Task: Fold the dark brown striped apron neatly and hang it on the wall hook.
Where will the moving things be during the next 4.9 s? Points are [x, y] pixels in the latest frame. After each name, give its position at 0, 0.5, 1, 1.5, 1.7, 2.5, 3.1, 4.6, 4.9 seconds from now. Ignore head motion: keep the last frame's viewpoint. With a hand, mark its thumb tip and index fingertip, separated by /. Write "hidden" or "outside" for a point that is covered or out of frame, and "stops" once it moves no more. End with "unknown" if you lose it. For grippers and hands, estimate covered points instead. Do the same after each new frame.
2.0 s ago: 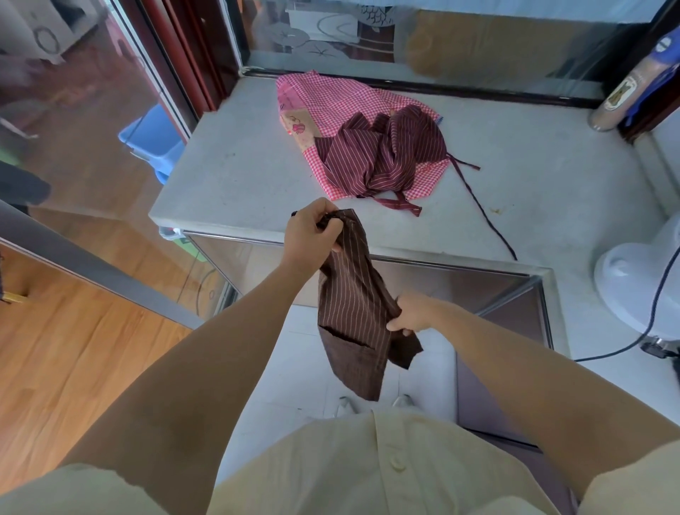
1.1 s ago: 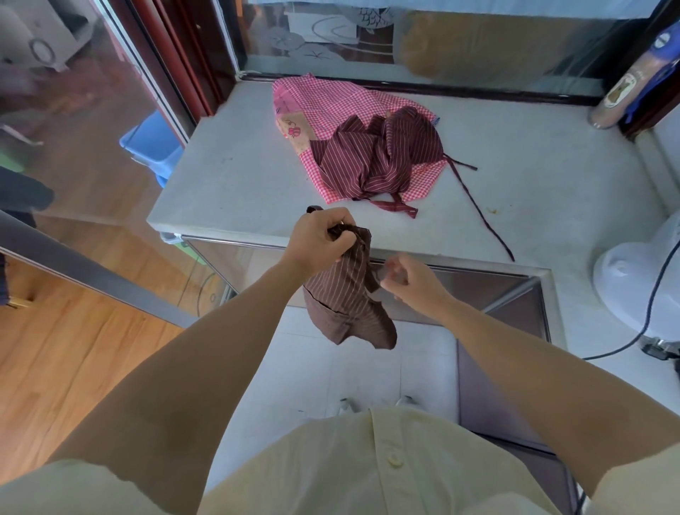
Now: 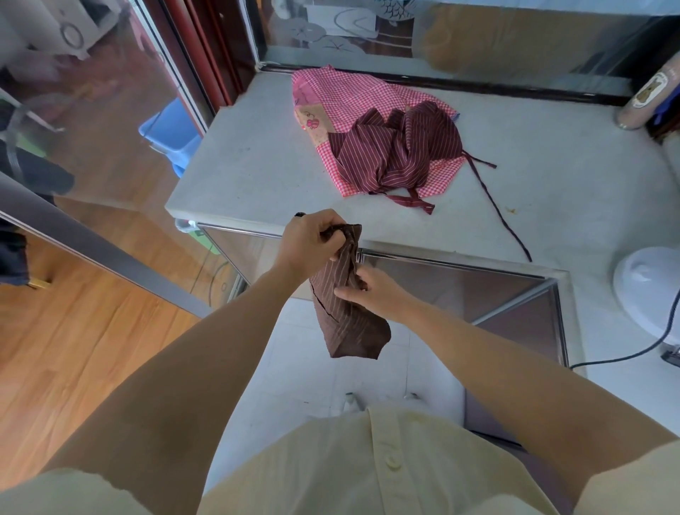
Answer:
dark brown striped apron: [342, 301] [334, 296] [348, 269] [389, 249] [405, 235] [420, 144] [355, 135] [369, 136] [364, 144]
left hand: [333, 235]/[343, 235] [339, 229]/[349, 230] [340, 203]/[351, 204] [323, 169]/[329, 169] [323, 150]/[329, 149] [290, 95]/[289, 107] [328, 95]/[333, 80] [349, 104]/[354, 102] [350, 113]/[357, 108]
right hand: [335, 291]/[346, 293] [336, 277]/[335, 267] [353, 266]/[354, 267] [412, 233]/[413, 234] [417, 229]/[437, 237] [414, 95]/[422, 113] [340, 101]/[343, 104] [422, 132]/[417, 143] [411, 134]/[406, 147]

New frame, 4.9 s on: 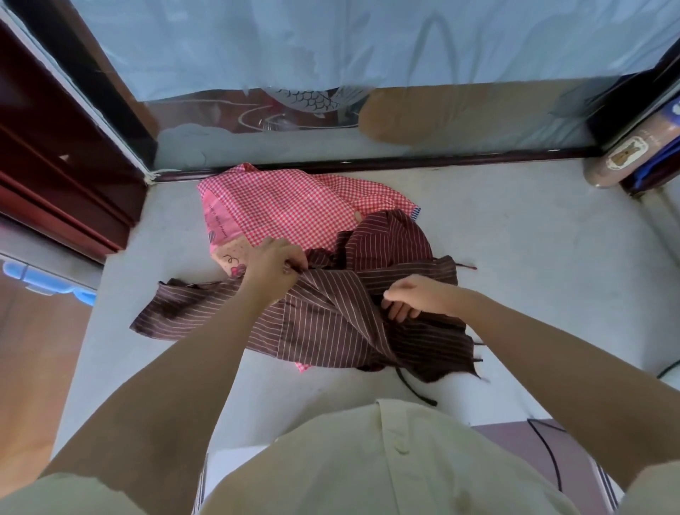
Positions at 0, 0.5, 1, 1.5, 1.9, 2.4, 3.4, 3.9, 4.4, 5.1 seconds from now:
dark brown striped apron: [324, 319] [324, 324] [329, 333] [324, 331] [325, 326] [342, 300] [338, 290] [332, 291] [337, 306] [339, 290]
left hand: [294, 273]/[303, 270] [283, 289]/[288, 276] [301, 283]/[304, 268] [292, 260]/[295, 259] [294, 239]/[298, 239] [274, 209]/[274, 219] [281, 200]/[279, 206] [286, 212]/[284, 206] [307, 287]/[307, 284] [269, 233]/[269, 235]
right hand: [384, 294]/[381, 307] [363, 290]/[354, 275] [357, 303]/[357, 305] [358, 306]/[348, 311] [405, 314]/[398, 298] [487, 243]/[483, 244] [352, 212]/[351, 188] [338, 175]/[338, 166] [333, 287]/[337, 285] [375, 195]/[382, 193]

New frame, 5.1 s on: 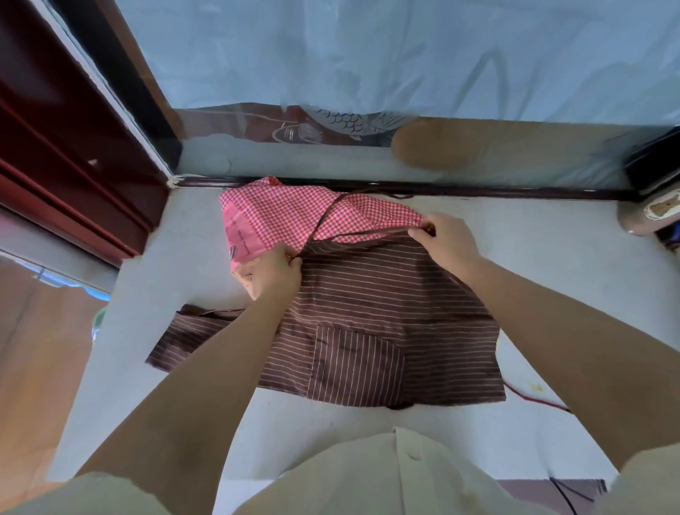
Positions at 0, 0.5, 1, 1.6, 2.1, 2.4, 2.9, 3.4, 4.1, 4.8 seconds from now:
left hand: [293, 256]/[293, 258] [308, 248]/[306, 246] [305, 251]/[301, 248] [305, 239]/[305, 237] [301, 240]/[311, 239] [305, 239]/[314, 231] [306, 239]/[308, 235] [315, 232]/[315, 234] [306, 230]/[305, 227] [169, 345]/[159, 330]
right hand: [409, 229]/[415, 227] [382, 230]/[385, 228] [439, 240]/[440, 243] [427, 254]/[423, 243] [406, 248]/[402, 229] [385, 250]/[382, 243] [431, 255]/[445, 246] [378, 220]/[377, 214] [364, 188]/[359, 174] [298, 295]/[290, 273]

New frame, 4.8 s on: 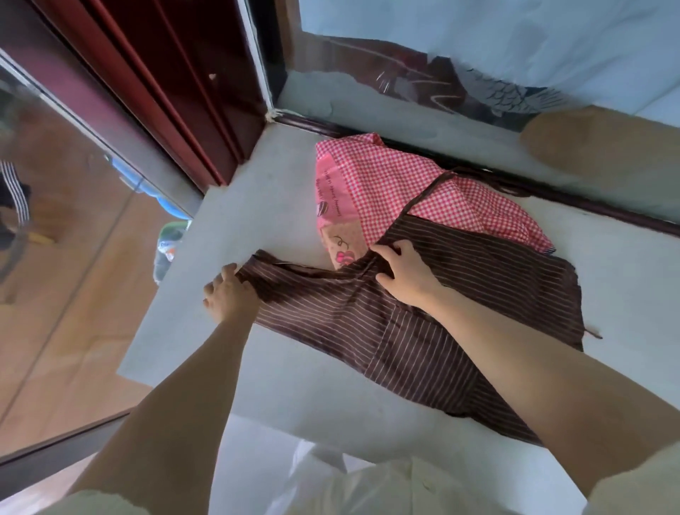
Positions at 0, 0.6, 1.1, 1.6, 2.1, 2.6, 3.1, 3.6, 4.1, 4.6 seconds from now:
dark brown striped apron: [430, 324] [413, 323] [411, 318] [404, 317] [400, 310] [410, 320] [461, 338] [482, 339] [479, 340] [485, 348]
left hand: [241, 286]/[232, 268] [253, 267]/[244, 259] [257, 269]/[241, 262] [231, 269]/[227, 273] [214, 303]/[189, 309] [257, 301]/[257, 303] [421, 391]/[426, 378] [388, 353]/[394, 337] [360, 325]/[354, 318] [473, 318]/[469, 312]
right hand: [377, 274]/[373, 247] [357, 270]/[364, 269] [350, 260]/[364, 263] [336, 258]/[346, 256] [303, 316]/[295, 284] [318, 310]/[320, 300] [434, 329]/[424, 332] [503, 357]/[491, 354] [502, 352]/[505, 329] [488, 356]/[494, 345]

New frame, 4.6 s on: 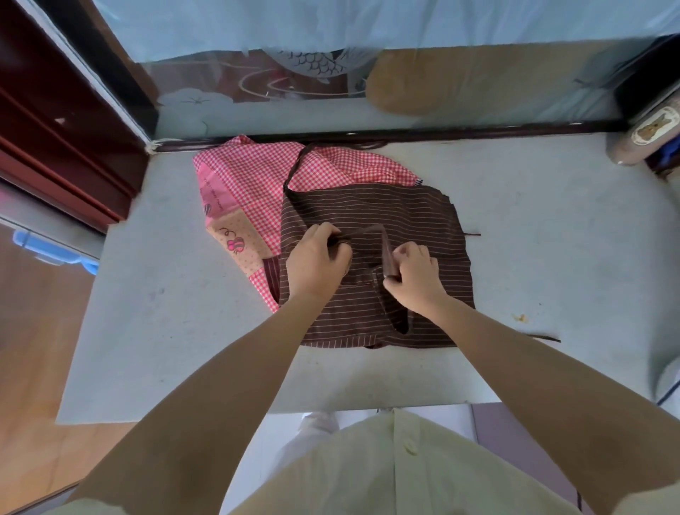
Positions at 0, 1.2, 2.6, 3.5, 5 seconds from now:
left hand: [342, 240]/[340, 237] [404, 264]/[399, 248] [416, 273]/[408, 258] [388, 233]/[394, 224] [333, 282]/[305, 279]
right hand: [384, 275]/[388, 265] [438, 264]/[435, 270] [443, 284]/[431, 277] [390, 244]/[377, 251] [457, 287]/[453, 285]

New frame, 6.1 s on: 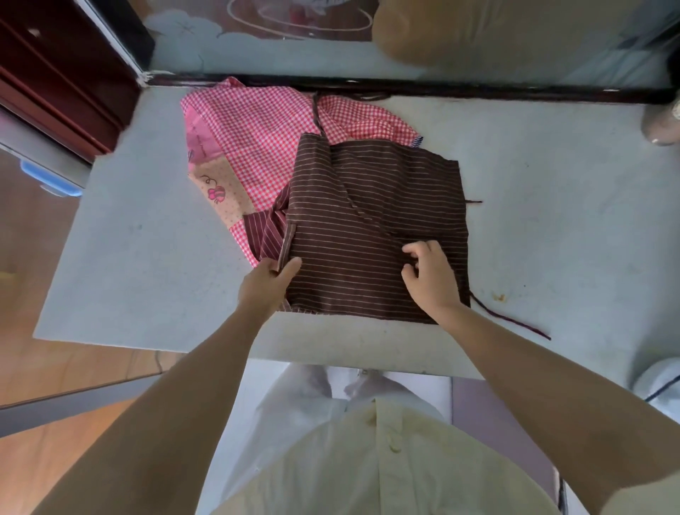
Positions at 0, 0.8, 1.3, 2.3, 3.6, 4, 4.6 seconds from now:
dark brown striped apron: [374, 231] [393, 220] [434, 232] [446, 252] [457, 241] [474, 234] [481, 244]
left hand: [301, 257]/[288, 268] [382, 235]/[391, 190] [411, 251]/[408, 220] [420, 211]/[397, 210] [413, 200]/[402, 197] [421, 207]/[414, 202] [398, 269]/[398, 259]
right hand: [406, 262]/[405, 246] [408, 221]/[368, 239] [461, 237]/[450, 232] [471, 201]/[461, 219] [482, 185]/[485, 171] [451, 294]/[453, 248] [506, 306]/[486, 259]

